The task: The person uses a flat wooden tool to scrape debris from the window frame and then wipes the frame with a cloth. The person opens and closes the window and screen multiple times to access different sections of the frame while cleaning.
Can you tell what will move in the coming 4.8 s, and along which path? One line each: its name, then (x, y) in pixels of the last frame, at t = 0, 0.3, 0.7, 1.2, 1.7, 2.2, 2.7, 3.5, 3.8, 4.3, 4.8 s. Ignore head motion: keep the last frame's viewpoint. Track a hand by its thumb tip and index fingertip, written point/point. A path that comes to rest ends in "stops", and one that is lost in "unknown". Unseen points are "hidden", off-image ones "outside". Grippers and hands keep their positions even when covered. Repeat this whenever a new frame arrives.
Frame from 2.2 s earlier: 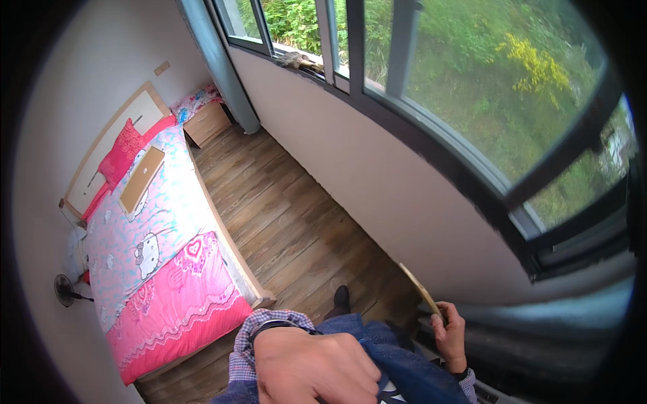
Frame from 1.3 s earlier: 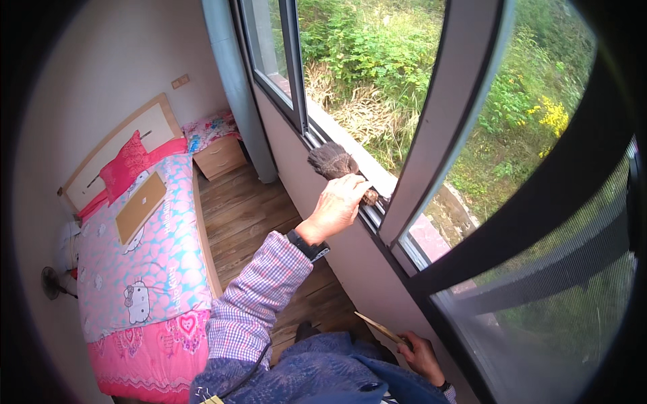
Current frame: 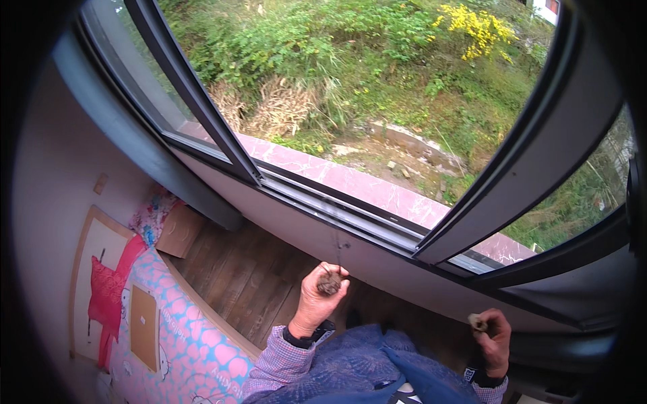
pointed bamboo stick: (478, 323) (547, 319) (574, 339) (560, 353) (562, 331) (579, 332) (580, 328) (561, 317) (549, 305) (597, 313) (596, 308)
brown fiber hand brush: (329, 284) (369, 305) (406, 327) (325, 258) (289, 230) (305, 233) (298, 237) (286, 243) (363, 287) (476, 337) (495, 348)
sliding mesh window screen: (576, 288) (576, 288) (576, 288) (576, 288) (510, 195) (468, 175) (462, 157) (597, 236) (625, 243) (615, 280) (615, 280)
left hand: (348, 283)/(341, 274) (379, 297)/(375, 291) (410, 308)/(412, 295) (335, 237)/(318, 209) (304, 214)/(283, 186) (327, 220)/(313, 190) unknown
right hand: (476, 333)/(481, 322) (520, 314)/(519, 313) (558, 315)/(563, 304) (552, 335)/(558, 329) (560, 323)/(569, 319) (565, 325)/(568, 318) (565, 321)/(568, 313) (549, 310)/(555, 305) (536, 302)/(540, 296) (589, 315)/(596, 316) (588, 308)/(596, 309)

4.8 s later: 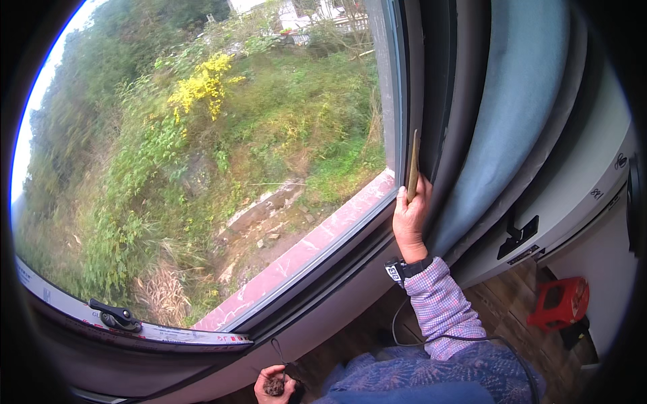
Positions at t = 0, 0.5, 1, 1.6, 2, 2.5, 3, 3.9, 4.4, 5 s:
pointed bamboo stick: (413, 168) (383, 156) (372, 158) (371, 188) (344, 208) (399, 214) (347, 231) (316, 329) (350, 328) (314, 355)
brown fiber hand brush: (279, 387) (283, 378) (293, 360) (281, 347) (273, 339) (288, 348) (329, 358) (320, 358) (338, 357) (313, 378)
sliding glass window pane: (222, 162) (211, 146) (218, 148) (213, 179) (200, 187) (188, 192) (170, 217) (174, 319) stops
left hand: (294, 378)/(281, 364) (301, 373)/(287, 354) (310, 353)/(305, 340) (308, 320)/(276, 283) (296, 309)/(256, 279) (296, 344)/(252, 312) (349, 352)/(338, 329) (343, 357)/(343, 329) (359, 364)/(365, 327) (328, 371)/(325, 353)
right hand: (401, 188)/(415, 168) (394, 179)/(412, 148) (390, 179)/(409, 143) (380, 201)/(388, 166) (365, 205)/(373, 173) (392, 215)/(403, 184) (353, 250)/(359, 212) (363, 325)/(355, 305) (353, 356)/(341, 335) (324, 284)/(321, 282)

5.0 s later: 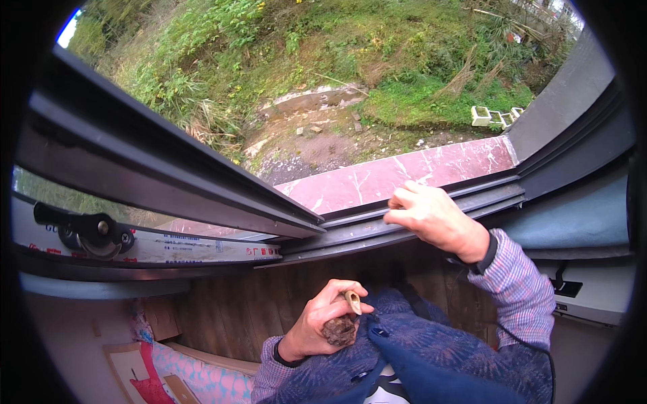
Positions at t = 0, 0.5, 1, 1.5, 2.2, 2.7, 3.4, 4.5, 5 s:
pointed bamboo stick: (353, 302) (347, 293) (336, 290) (341, 296) (438, 266) (389, 227) (359, 257) (321, 284) (329, 280)
brown fiber hand brush: (340, 329) (337, 320) (326, 319) (327, 325) (421, 297) (537, 224) (518, 197) (451, 209) (522, 196)
left hand: (358, 326)/(368, 306) (355, 314)/(362, 294) (346, 314)/(358, 296) (354, 324)/(367, 306) (439, 307)/(465, 273) (404, 253)/(417, 244) (363, 278)/(354, 235) (326, 297)/(329, 269) (331, 295)/(336, 268)
right hand: (401, 224)/(397, 220) (371, 235)/(372, 230) (435, 157)/(426, 150) (387, 305)/(368, 283) (412, 303)/(417, 267) (534, 236)/(541, 219) (526, 193)/(520, 178) (476, 211)/(462, 194) (527, 204)/(523, 190)

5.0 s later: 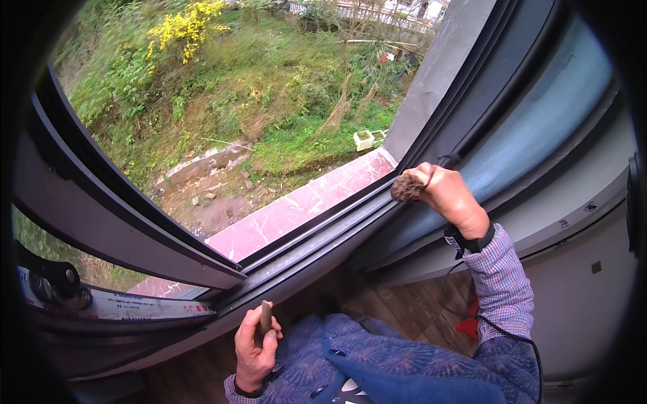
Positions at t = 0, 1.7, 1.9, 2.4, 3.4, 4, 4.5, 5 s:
pointed bamboo stick: (266, 318) (288, 321) (265, 329) (257, 336) (278, 319) (275, 329) (261, 334) (263, 335)
brown fiber hand brush: (408, 188) (335, 210) (378, 138) (334, 169) (315, 161) (283, 204) (285, 275) (298, 245)
left hand: (274, 330)/(267, 305) (299, 319)/(301, 308) (279, 325)/(279, 316) (272, 328)/(271, 322) (291, 315)/(293, 306) (283, 323)/(285, 315) (271, 325)/(275, 320) (274, 325)/(278, 321)
right hand: (415, 192)/(407, 182) (344, 222)/(328, 212) (372, 145)/(376, 133) (329, 175)/(318, 163) (315, 177)/(322, 163) (297, 219)/(299, 207) (302, 266)/(289, 259) (304, 256)/(297, 236)

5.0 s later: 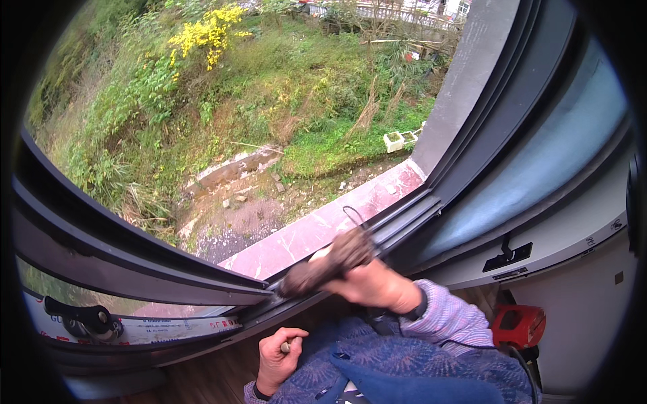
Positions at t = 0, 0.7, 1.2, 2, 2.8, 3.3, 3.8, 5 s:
pointed bamboo stick: (286, 347) (281, 343) (284, 344) (289, 349) (289, 341) (278, 356) (262, 366) (275, 389)
brown fiber hand brush: (323, 266) (398, 134) (390, 165) (266, 234) (406, 208) (343, 272) (315, 302) (324, 310)
left hand: (298, 338)/(301, 335) (296, 332)/(299, 330) (298, 335)/(301, 333) (299, 340)/(302, 335) (300, 332)/(305, 329) (288, 348)/(290, 344) (269, 358)/(273, 355) (286, 378)/(289, 376)
right hand: (329, 276)/(322, 257) (407, 150)/(405, 132) (398, 168)/(393, 158) (284, 245)/(278, 224) (408, 215)/(403, 195) (330, 281)/(325, 260) (300, 314)/(294, 296) (316, 314)/(306, 301)

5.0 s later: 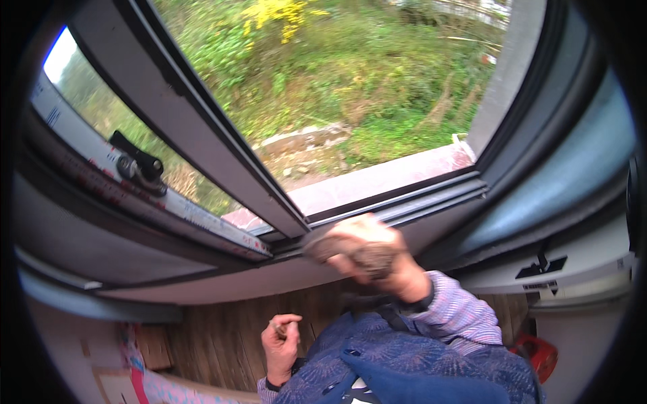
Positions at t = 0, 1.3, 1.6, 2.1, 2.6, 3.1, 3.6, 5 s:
pointed bamboo stick: (280, 329) (266, 322) (294, 321) (271, 287) (269, 258) (280, 241) (250, 255) (283, 286)
brown fiber hand brush: (352, 252) (428, 198) (355, 236) (380, 240) (450, 210) (450, 203) (452, 210) (342, 202)
sliding mesh window screen: (106, 237) (106, 237) (106, 237) (106, 237) (106, 237) (106, 237) (106, 237) (76, 243)
sliding glass window pane: (147, 136) (147, 136) (147, 136) (147, 136) (139, 125) (115, 150) (78, 152) (148, 139)
left hand: (295, 322)/(298, 320) (283, 318)/(286, 316) (304, 316)/(306, 308) (290, 277)/(265, 238) (284, 239)/(243, 213) (278, 226)/(271, 196) (250, 238)/(233, 220) (288, 273)/(277, 245)
right hand: (343, 257)/(337, 238) (416, 201)/(420, 188) (336, 235)/(343, 222) (359, 243)/(370, 224) (441, 211)/(447, 192) (441, 208)/(441, 187) (443, 216)/(441, 195) (347, 203)/(342, 193)

